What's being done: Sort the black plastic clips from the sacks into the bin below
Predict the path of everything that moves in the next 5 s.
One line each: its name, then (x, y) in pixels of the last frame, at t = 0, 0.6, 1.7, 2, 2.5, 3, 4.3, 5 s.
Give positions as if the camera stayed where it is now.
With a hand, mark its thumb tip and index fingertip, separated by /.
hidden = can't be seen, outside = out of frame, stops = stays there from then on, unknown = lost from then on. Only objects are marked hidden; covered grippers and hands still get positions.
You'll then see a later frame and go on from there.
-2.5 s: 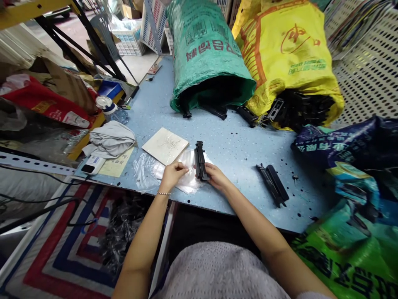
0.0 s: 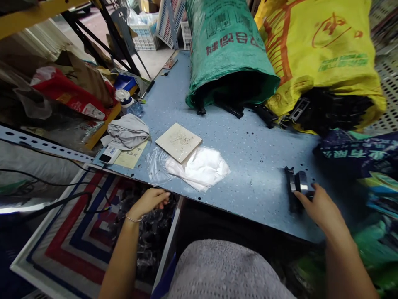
black plastic clip: (286, 188) (274, 185) (215, 182) (221, 170) (171, 233) hidden hidden hidden
green woven sack with red lettering: (228, 54) (228, 54) (228, 54) (228, 54) (228, 54) (228, 54) (238, 40) (245, 59)
small clear plastic bag: hidden (207, 168) (202, 172) (217, 169) (177, 222) hidden hidden hidden
left hand: (171, 193)/(168, 200) (205, 167)/(201, 167) (197, 183)/(204, 170) (204, 197)/(216, 187) (176, 233)/(181, 217) (154, 206)/(151, 202) (195, 85)/(197, 87) (216, 119)/(207, 101)

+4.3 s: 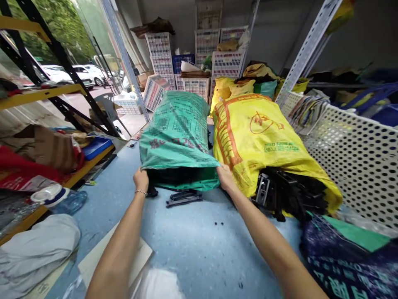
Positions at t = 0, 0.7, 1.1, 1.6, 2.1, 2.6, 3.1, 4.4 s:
green woven sack with red lettering: (178, 141) (189, 157) stops
black plastic clip: hidden (227, 259) outside outside outside outside stops
black plastic clip: (184, 199) (184, 199) (184, 199) (184, 199) (167, 255) outside hidden hidden
left hand: (147, 170)/(152, 171) (162, 231)/(146, 211) outside/(200, 292) outside outside outside outside/(192, 294) outside/(192, 288)
right hand: (216, 163)/(214, 166) (241, 229)/(227, 209) outside outside (184, 266)/(186, 255) outside outside outside

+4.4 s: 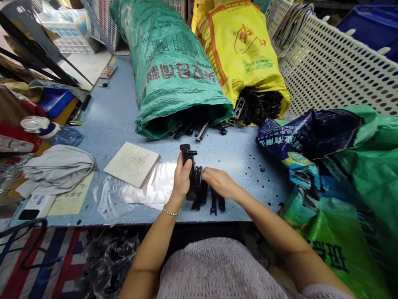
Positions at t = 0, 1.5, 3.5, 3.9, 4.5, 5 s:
black plastic clip: (201, 191) (201, 191) (201, 191) (201, 191) (201, 191) (228, 174)
black plastic clip: (189, 170) hidden (221, 197) stops
black plastic clip: hidden hidden (197, 189) (202, 186) (210, 182) (210, 182)
black plastic clip: hidden hidden hidden (205, 174) (185, 180) (197, 187)
right hand: (200, 175)/(203, 182) (209, 154)/(210, 155) (221, 125)/(226, 124) (226, 169)/(219, 180) (196, 197)/(201, 201) (228, 182)/(228, 170)

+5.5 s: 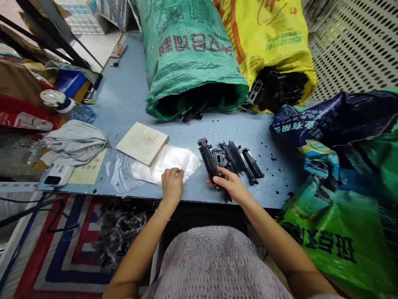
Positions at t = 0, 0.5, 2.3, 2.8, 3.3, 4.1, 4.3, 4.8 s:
black plastic clip: (228, 170) (228, 170) (228, 170) (228, 170) (228, 170) (227, 178) (222, 180) (197, 159)
black plastic clip: (218, 159) (218, 159) (198, 165) (197, 144) (177, 175) hidden hidden hidden
black plastic clip: (209, 162) (176, 156) hidden hidden hidden hidden hidden hidden
small clear plastic bag: (180, 169) (171, 174) hidden hidden hidden hidden hidden hidden
small clear plastic bag: hidden hidden hidden (173, 170) (165, 169) hidden hidden hidden
left hand: (184, 172)/(184, 170) (171, 174)/(164, 173) (135, 219)/(132, 229) (173, 170)/(170, 172) (155, 171)/(160, 156) (121, 239)/(120, 240) (126, 225)/(120, 233) (177, 167)/(175, 169)
right hand: (212, 177)/(209, 170) (185, 164)/(179, 168) (210, 155)/(194, 154) (201, 160)/(196, 155) (188, 181)/(186, 187) (234, 184)/(241, 183) (228, 184)/(230, 185) (198, 166)/(196, 166)

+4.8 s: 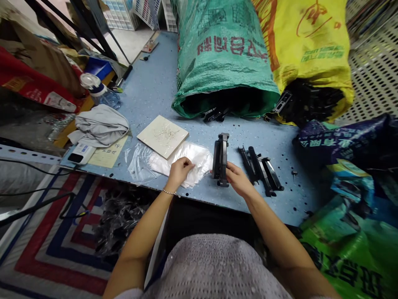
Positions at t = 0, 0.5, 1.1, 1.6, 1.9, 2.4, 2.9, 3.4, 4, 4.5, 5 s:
black plastic clip: (252, 164) (252, 164) (252, 164) (252, 164) (252, 154) (220, 157) (217, 148) (216, 145) (195, 166) (201, 164) (156, 217)
black plastic clip: (221, 159) (207, 157) (211, 157) (190, 172) (150, 205) hidden hidden hidden hidden hidden hidden
small clear plastic bag: (194, 166) (190, 161) (192, 162) (189, 170) (148, 201) hidden hidden hidden hidden hidden hidden
small clear plastic bag: hidden hidden hidden hidden hidden hidden hidden (195, 165) (187, 163) (198, 159) (146, 200)
left hand: (195, 165)/(193, 166) (185, 165)/(183, 158) (178, 166)/(186, 159) (196, 194)/(205, 177) (149, 235)/(160, 229) (140, 208)/(144, 203) (187, 176)/(190, 179) (195, 163)/(189, 163) (190, 178)/(200, 166) (190, 188)/(201, 173) (150, 222)/(156, 208)
right hand: (220, 167)/(216, 166) (207, 166)/(202, 164) (212, 166)/(208, 164) (197, 179)/(197, 168) (245, 166)/(230, 158) (232, 163)/(232, 155) (222, 159)/(220, 159) (221, 154)/(208, 155) (205, 176)/(207, 161) (204, 170)/(199, 164) (182, 226)/(166, 210)

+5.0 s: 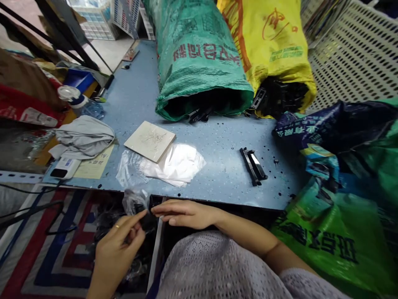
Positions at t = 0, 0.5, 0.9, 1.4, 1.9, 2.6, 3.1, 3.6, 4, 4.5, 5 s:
black plastic clip: (253, 166) (250, 164) (234, 161) (191, 151) (194, 153) (152, 195) hidden hidden hidden hidden hidden
black plastic clip: hidden hidden hidden hidden hidden hidden hidden hidden (224, 134) (215, 156) (225, 173)
small clear plastic bag: hidden hidden (186, 161) (180, 163) (181, 163) (157, 192) hidden hidden hidden hidden hidden
left hand: (143, 225)/(148, 210) (159, 207)/(159, 211) (190, 161)/(191, 164) (179, 163)/(172, 163) (167, 165)/(175, 163) (167, 226)/(175, 212) (155, 211)/(158, 207) (202, 117)/(202, 107) (212, 124)/(219, 125) (214, 138)/(215, 143) (226, 158)/(223, 165)
right hand: (172, 222)/(155, 209) (249, 166)/(254, 157) (238, 166)/(235, 165) (193, 155)/(191, 158) (199, 158)/(196, 156) (178, 206)/(172, 203) (198, 177)/(195, 176) (214, 109)/(207, 102) (226, 143)/(228, 134) (221, 144)/(220, 153) (218, 137)/(209, 133)

